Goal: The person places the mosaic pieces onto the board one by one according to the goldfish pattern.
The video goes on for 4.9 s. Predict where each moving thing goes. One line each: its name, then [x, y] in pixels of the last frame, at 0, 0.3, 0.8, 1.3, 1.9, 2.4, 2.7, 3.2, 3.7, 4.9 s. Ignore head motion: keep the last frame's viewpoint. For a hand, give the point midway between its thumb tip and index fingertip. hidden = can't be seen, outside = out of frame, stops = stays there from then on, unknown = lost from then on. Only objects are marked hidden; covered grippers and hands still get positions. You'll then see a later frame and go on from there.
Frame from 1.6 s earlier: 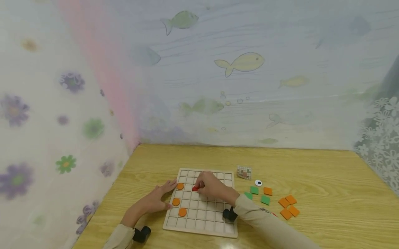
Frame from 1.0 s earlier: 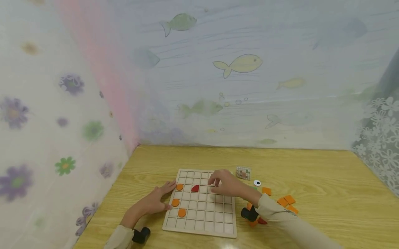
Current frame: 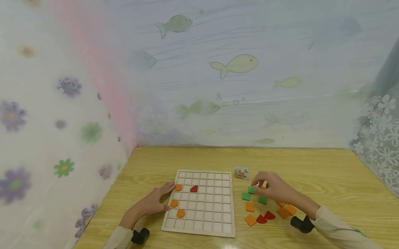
orange square tile: [287, 198] [287, 198] [287, 198] [287, 199] [283, 198] [274, 194] [260, 194] [241, 194] [222, 194] [191, 198]
right hand: [251, 188] [261, 188] [280, 195] [286, 199] [280, 197] [272, 194] [258, 194] [238, 193] [221, 193] [191, 198]

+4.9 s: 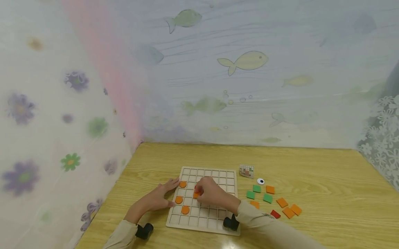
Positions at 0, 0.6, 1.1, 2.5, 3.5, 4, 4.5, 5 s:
right hand: [196, 195] [195, 194] [204, 194] [257, 182] [257, 182] [257, 182] [256, 183] [254, 182]

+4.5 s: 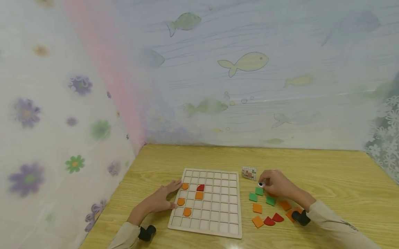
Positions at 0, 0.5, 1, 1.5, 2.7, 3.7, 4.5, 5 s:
round white eye tile: [261, 185] [259, 184] [251, 186] [239, 192] [214, 202] [201, 203] [197, 204] [197, 204]
right hand: [258, 185] [256, 184] [249, 187] [236, 194] [212, 202] [198, 205] [195, 204] [200, 202]

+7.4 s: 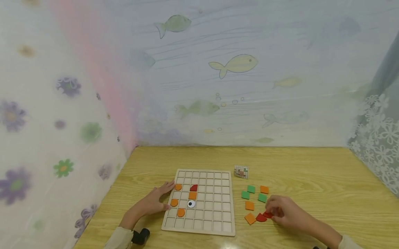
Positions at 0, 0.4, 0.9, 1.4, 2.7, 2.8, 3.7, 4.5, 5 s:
red quarter-circle tile: [268, 215] [265, 214] [264, 212] [260, 208] [219, 209] [216, 209] [196, 212] [190, 212] [190, 213]
right hand: [266, 216] [262, 218] [261, 214] [258, 211] [218, 211] [215, 212] [194, 214] [188, 215] [192, 212]

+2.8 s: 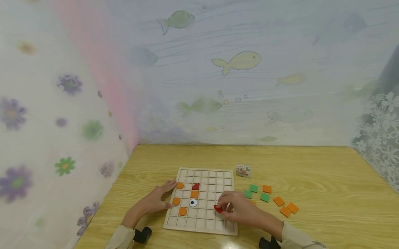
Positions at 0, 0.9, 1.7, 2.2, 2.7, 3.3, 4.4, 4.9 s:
red quarter-circle tile: [218, 209] [198, 211] [192, 211] stops
right hand: [218, 212] [196, 214] [190, 214] [194, 212] [193, 214] [217, 210] [258, 203] [272, 202]

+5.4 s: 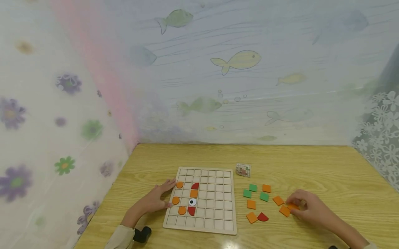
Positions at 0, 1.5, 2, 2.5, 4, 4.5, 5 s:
orange square tile: [292, 207] [292, 212] [287, 211] [270, 209] [214, 209] [205, 213] [200, 214]
right hand: [285, 206] [292, 213] [286, 210] [268, 210] [213, 210] [205, 214] [200, 215]

